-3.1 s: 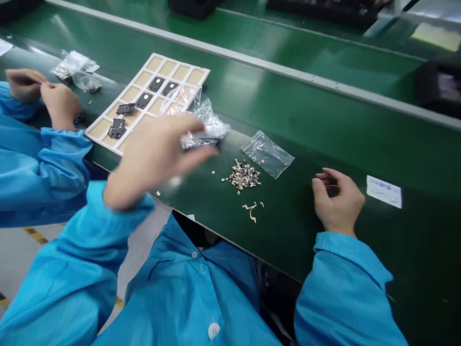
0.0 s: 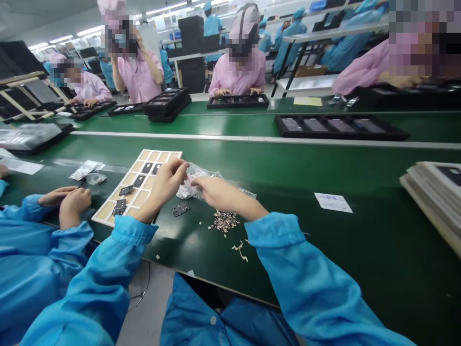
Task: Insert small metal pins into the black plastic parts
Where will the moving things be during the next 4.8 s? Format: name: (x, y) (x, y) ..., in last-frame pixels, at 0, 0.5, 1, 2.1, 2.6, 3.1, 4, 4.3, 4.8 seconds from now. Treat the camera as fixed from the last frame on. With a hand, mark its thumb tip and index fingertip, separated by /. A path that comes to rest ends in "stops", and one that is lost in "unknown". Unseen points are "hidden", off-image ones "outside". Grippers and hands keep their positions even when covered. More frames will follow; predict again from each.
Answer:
large clear zip bag: (198, 183) (211, 191) (207, 192) (238, 145) outside (378, 212) (372, 216) (364, 225) (354, 221)
left hand: (188, 165)/(188, 172) (187, 181)/(188, 186) (185, 188)/(186, 190) (203, 115)/(205, 127) outside (428, 194)/(416, 197) (329, 220)/(329, 197) (321, 222)/(325, 200) (318, 222)/(323, 201)
right hand: (202, 191)/(190, 191) (182, 185)/(187, 185) unknown

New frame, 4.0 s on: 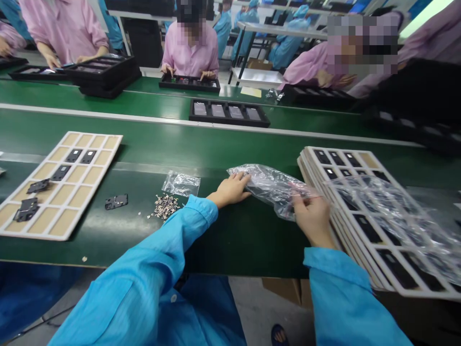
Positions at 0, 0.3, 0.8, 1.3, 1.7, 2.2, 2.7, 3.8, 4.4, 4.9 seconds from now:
large clear zip bag: (272, 187) (268, 195) (263, 192) (264, 188) (271, 196) (276, 198) (272, 199) (267, 200) (272, 201) (272, 204)
bunch of small bags of metal pins: hidden hidden hidden hidden hidden (280, 234) (291, 235) (260, 243) stops
left hand: (248, 194)/(250, 175) (243, 196)/(248, 178) (241, 197)/(247, 179) (246, 192)/(247, 176) (252, 194)/(254, 177) (293, 269)/(286, 264) (289, 251)/(294, 242) (259, 260)/(254, 257) (253, 272)/(257, 266) (254, 270)/(255, 269)
right hand: (290, 195)/(284, 189) (266, 206)/(262, 199) (255, 201)/(258, 196) (276, 198)/(276, 195) (284, 215)/(282, 217) (278, 214)/(278, 219) (294, 231)/(286, 232) (265, 235)/(263, 218) (264, 239)/(264, 222) (267, 238)/(264, 223)

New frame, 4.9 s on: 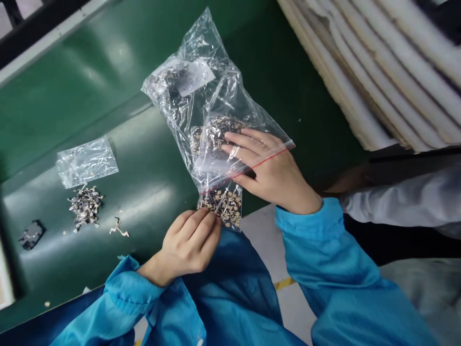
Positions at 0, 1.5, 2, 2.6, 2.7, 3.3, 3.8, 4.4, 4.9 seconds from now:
large clear zip bag: (209, 111) (203, 120) stops
bunch of small bags of metal pins: (220, 178) (214, 237) (187, 247) (203, 273) (193, 282) (159, 258) (180, 222) (141, 239) (115, 221)
right hand: (228, 169)/(218, 149) (231, 258)/(210, 220) (226, 274)/(201, 240) (200, 266)/(192, 236) (190, 272)/(178, 243) (176, 238)/(147, 248) (151, 205)/(161, 193) (138, 212)/(143, 208) (121, 254)/(140, 206)

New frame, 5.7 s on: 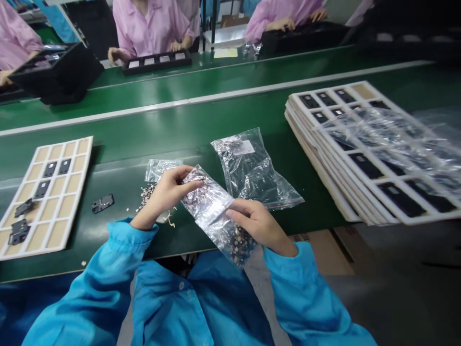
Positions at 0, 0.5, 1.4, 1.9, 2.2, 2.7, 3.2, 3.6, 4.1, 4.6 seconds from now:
bunch of small bags of metal pins: (218, 214) (216, 217) (212, 222) (216, 223) (216, 224) (219, 215) (220, 221) (222, 201) (222, 191) (223, 192)
left hand: (207, 186)/(204, 181) (248, 282)/(233, 251) (208, 195)/(201, 213) (210, 194)/(196, 213) (212, 200)/(213, 201) (233, 216)/(220, 199) (223, 207)/(225, 211) (229, 203)/(220, 200) (222, 198)/(223, 201) (227, 205)/(231, 206)

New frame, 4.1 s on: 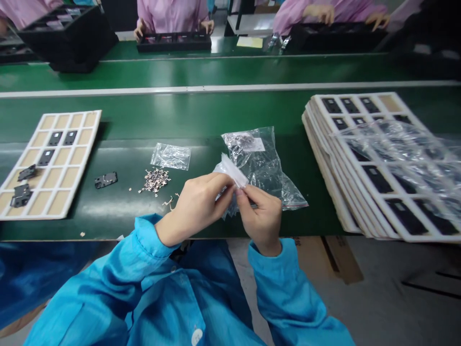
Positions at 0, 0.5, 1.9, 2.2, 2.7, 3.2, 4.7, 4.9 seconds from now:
bunch of small bags of metal pins: (230, 181) (231, 183) (234, 194) (232, 189) (220, 208) (217, 214) (196, 246) (187, 255)
single small bag of metal pins: hidden hidden hidden hidden (191, 203) (186, 207) (167, 251) (167, 249)
left hand: (230, 188)/(230, 191) (234, 195)/(238, 197) (251, 227)/(230, 182) (220, 210)/(230, 181) (215, 191)/(209, 204) (212, 197)/(203, 212) (195, 248)/(178, 252) (203, 231)/(181, 251)
right hand: (236, 189)/(227, 194) (235, 192)/(229, 183) (238, 182)/(234, 179) (229, 188)/(231, 191) (215, 193)/(222, 201) (218, 198)/(224, 210) (198, 233)/(199, 242) (188, 233)/(195, 248)

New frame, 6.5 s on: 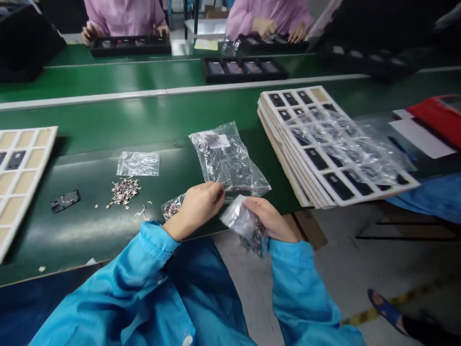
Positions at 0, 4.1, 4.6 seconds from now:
left hand: (218, 193)/(217, 195) outside outside

